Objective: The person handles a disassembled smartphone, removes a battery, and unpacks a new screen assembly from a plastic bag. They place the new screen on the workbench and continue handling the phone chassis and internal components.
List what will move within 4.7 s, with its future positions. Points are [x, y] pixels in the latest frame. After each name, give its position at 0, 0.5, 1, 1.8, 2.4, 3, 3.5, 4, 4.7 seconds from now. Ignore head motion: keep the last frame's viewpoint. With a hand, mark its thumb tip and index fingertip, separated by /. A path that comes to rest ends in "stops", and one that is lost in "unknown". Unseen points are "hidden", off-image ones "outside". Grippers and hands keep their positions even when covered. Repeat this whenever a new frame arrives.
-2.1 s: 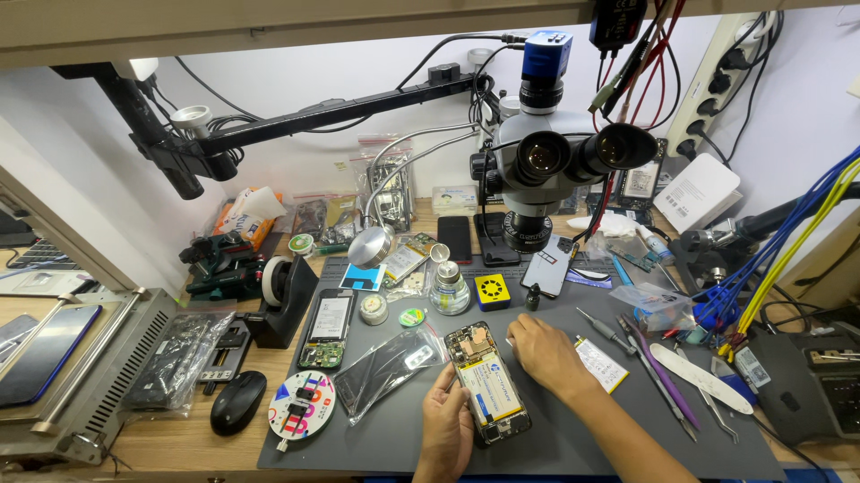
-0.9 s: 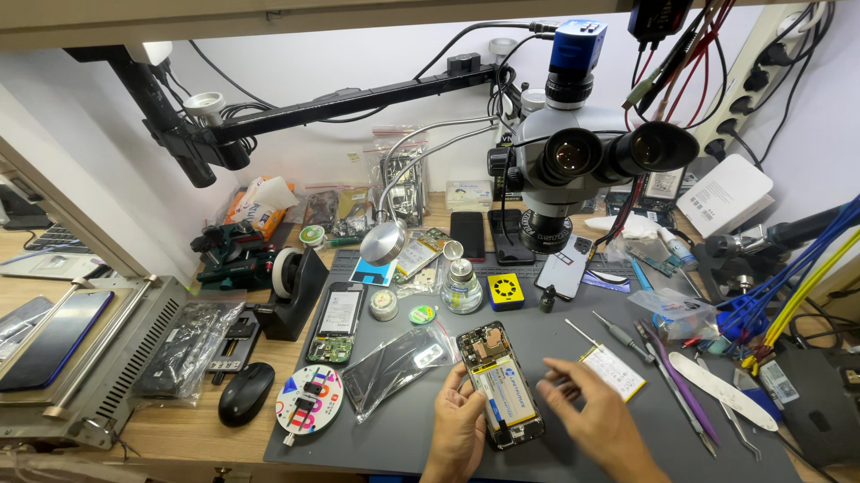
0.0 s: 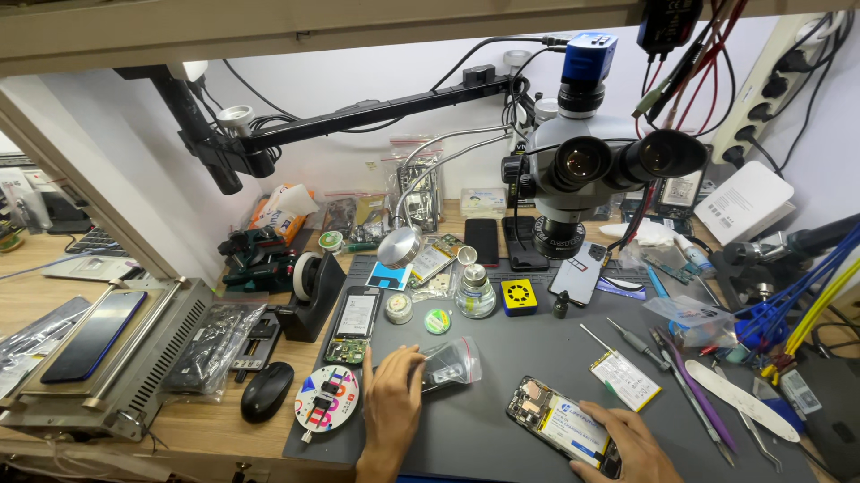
clear zip bag with phone frame: [430, 372] [488, 371] [498, 369] [493, 368] [496, 365] [485, 365] [478, 367] stops
black phone back cover: [430, 373] [487, 373] [495, 371] [490, 368] [492, 366] [483, 364] [477, 366] [492, 359] [551, 345]
left hand: [424, 369]/[425, 363] [462, 369]/[464, 365] [493, 408]/[466, 333] [482, 401]/[463, 331] [481, 402]/[462, 339] [431, 353]/[438, 348] [419, 351]/[432, 344] [415, 352]/[428, 344] [422, 356]/[420, 339]
right hand: [577, 467]/[585, 402] [546, 377]/[529, 366] [532, 357]/[533, 347] [525, 354]/[518, 371] [532, 348]/[560, 365] [537, 348]/[529, 353] [529, 349]/[526, 357] [547, 344]/[541, 351] [602, 340]/[596, 339]

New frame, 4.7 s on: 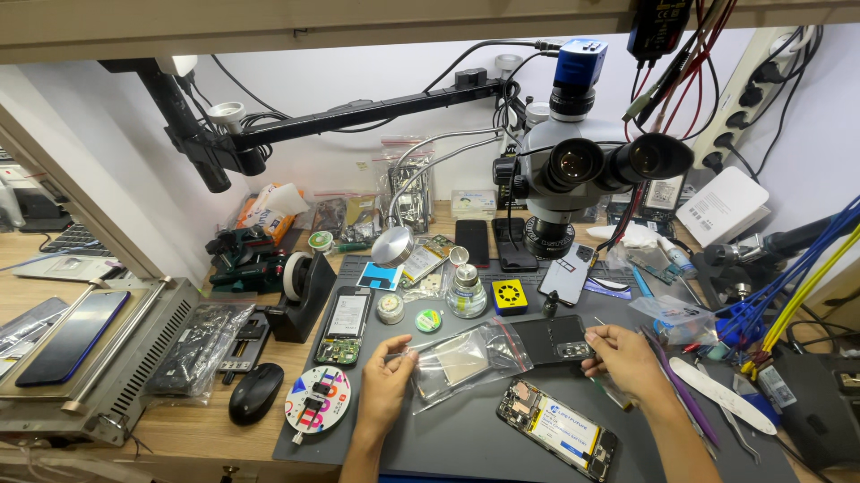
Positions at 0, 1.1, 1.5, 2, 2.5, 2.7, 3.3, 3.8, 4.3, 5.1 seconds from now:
clear zip bag with phone frame: [466, 362] [437, 352] [433, 352] [430, 351] [435, 383] [436, 382] [413, 384] stops
black phone back cover: [540, 342] [534, 334] [572, 322] [530, 338] [535, 330] [535, 325] [598, 346] [601, 353] [535, 340] [523, 336]
small black motherboard cover plate: hidden hidden hidden hidden [520, 348] [520, 348] [523, 341] [509, 340] [507, 358] [522, 381]
left hand: [414, 354]/[411, 338] [378, 349]/[378, 336] [374, 350]/[373, 338] [369, 350]/[368, 338] [383, 363]/[387, 347] [383, 361]/[389, 348] [520, 362]/[516, 318] [507, 363]/[499, 308] [503, 387]/[474, 316] [517, 415]/[491, 343]
right hand: [589, 337]/[584, 336] [585, 340]/[581, 333] [626, 334]/[622, 325] [578, 341]/[575, 332] [584, 334]/[579, 327] [586, 331]/[582, 322] [659, 360]/[656, 349] [663, 367]/[658, 357] [581, 346]/[578, 341] [533, 399]/[534, 340]

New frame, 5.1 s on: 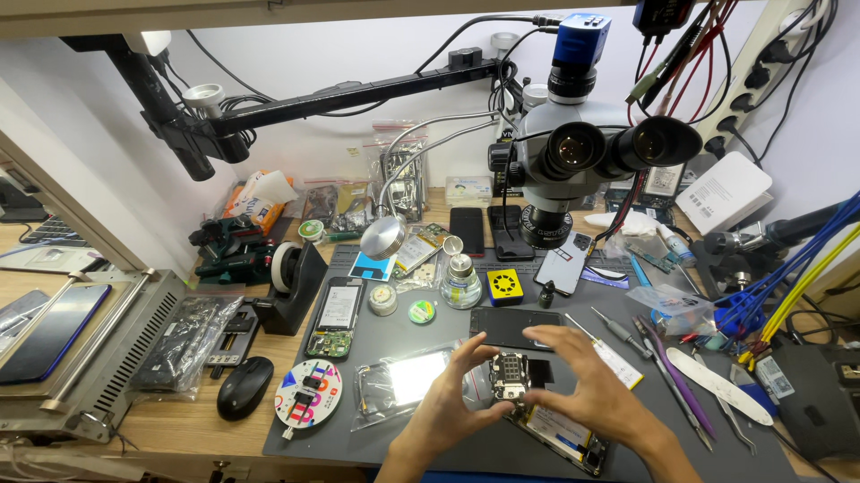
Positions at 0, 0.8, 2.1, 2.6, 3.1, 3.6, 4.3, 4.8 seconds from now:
opened smartphone chassis with battery: [556, 432] [556, 432] [556, 432] [556, 432] [556, 432] [556, 432] [547, 413] [549, 413]
small black motherboard cover plate: [513, 374] [499, 355] [566, 335] [578, 340] [583, 360] [522, 396] stops
left hand: [508, 409]/[482, 336] [475, 349]/[480, 351] [455, 345]/[455, 344] [470, 343]/[461, 344] [457, 351]/[455, 348] [445, 348]/[449, 336] [443, 363]/[446, 354] [465, 388]/[468, 386]
right hand: [524, 392]/[525, 332] [501, 385]/[504, 333] [561, 363]/[576, 321] [569, 369]/[594, 325] [574, 382]/[590, 343] [522, 419]/[532, 374] [530, 435]/[549, 374] [538, 441]/[553, 389]

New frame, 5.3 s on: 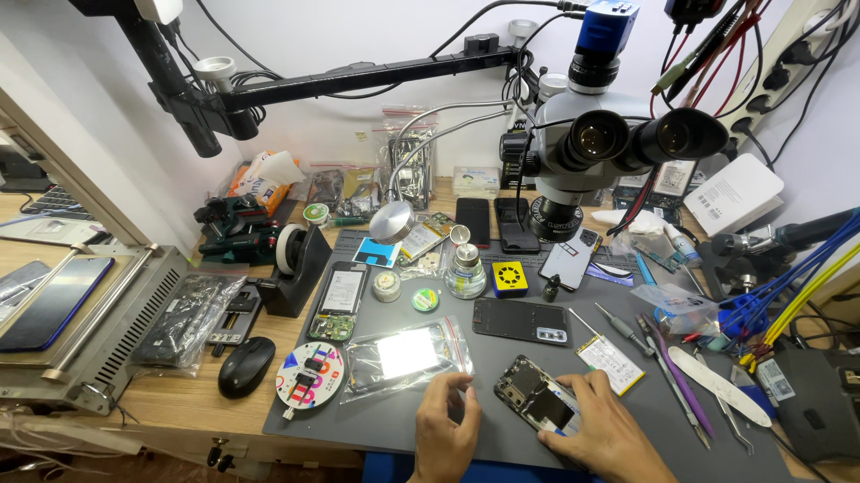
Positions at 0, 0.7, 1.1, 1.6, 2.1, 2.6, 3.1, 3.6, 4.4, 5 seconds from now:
opened smartphone chassis with battery: [548, 405] [526, 396] [527, 396] [531, 400] [530, 404] [531, 397] stops
small black motherboard cover plate: [525, 386] [519, 356] stops
left hand: [470, 392]/[472, 382] [493, 366]/[521, 355] [502, 365]/[520, 352] [504, 367]/[521, 351] [503, 368]/[520, 352] [500, 366]/[519, 354] [499, 365]/[517, 352] [496, 365]/[505, 348] [499, 368]/[511, 344] [497, 370]/[514, 344]
right hand: [540, 438]/[558, 384] [535, 386]/[545, 357] [540, 363]/[543, 347] [525, 357]/[522, 343] [506, 348]/[509, 351] [581, 348]/[574, 342] [562, 360]/[589, 383] [540, 355]/[540, 354] [533, 348]/[538, 358] [536, 348]/[539, 359]

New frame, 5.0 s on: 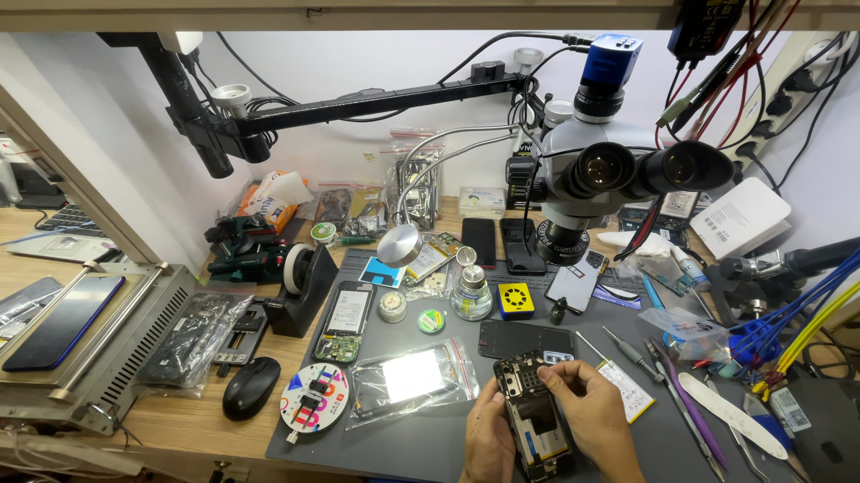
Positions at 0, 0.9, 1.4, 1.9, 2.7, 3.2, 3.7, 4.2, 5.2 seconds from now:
opened smartphone chassis with battery: [535, 419] [536, 425] [539, 428] [527, 431] [526, 433] [525, 431] [525, 432] [504, 420] [504, 426]
small black motherboard cover plate: [521, 380] [522, 386] [524, 387] [518, 394] [519, 398] [517, 395] [516, 395] [480, 384] [478, 397]
left hand: [502, 393]/[520, 366] [505, 390]/[522, 377] [506, 392]/[523, 380] [516, 393]/[517, 384] [524, 396]/[518, 390] [517, 394]/[519, 385] [518, 395]/[517, 382] [476, 380]/[474, 371] [472, 392]/[469, 378]
right hand: [542, 371]/[545, 382] [538, 377]/[546, 388] [541, 381]/[550, 377] [551, 379]/[531, 382] [543, 386]/[544, 397] [548, 384]/[534, 376] [540, 398]/[533, 376] [580, 419]/[571, 408] [521, 476]/[537, 419]

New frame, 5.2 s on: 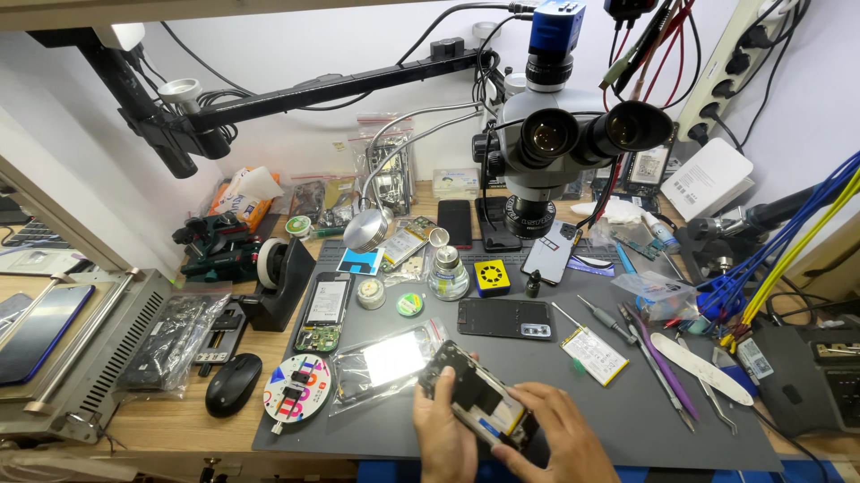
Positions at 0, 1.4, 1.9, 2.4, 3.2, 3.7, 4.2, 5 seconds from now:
opened smartphone chassis with battery: [481, 400] [517, 402] [510, 406] stops
clear zip bag with phone frame: [390, 365] [389, 365] [387, 371] [399, 367] [437, 341] [437, 321] [424, 326] [441, 336]
small black motherboard cover plate: [453, 374] [483, 396] stops
left hand: [447, 370]/[445, 358] [414, 379]/[410, 370] [407, 384]/[402, 381] [414, 390]/[388, 370] [372, 335]/[382, 337] [363, 337]/[381, 327] [414, 348]/[428, 355] [369, 332]/[391, 327]
right hand: [500, 446]/[513, 391] [533, 400]/[523, 378] [439, 341]/[441, 338] [433, 348]/[428, 355] [480, 328]/[478, 325] [481, 321]/[481, 337] [471, 326]/[473, 338] [491, 319]/[490, 322]

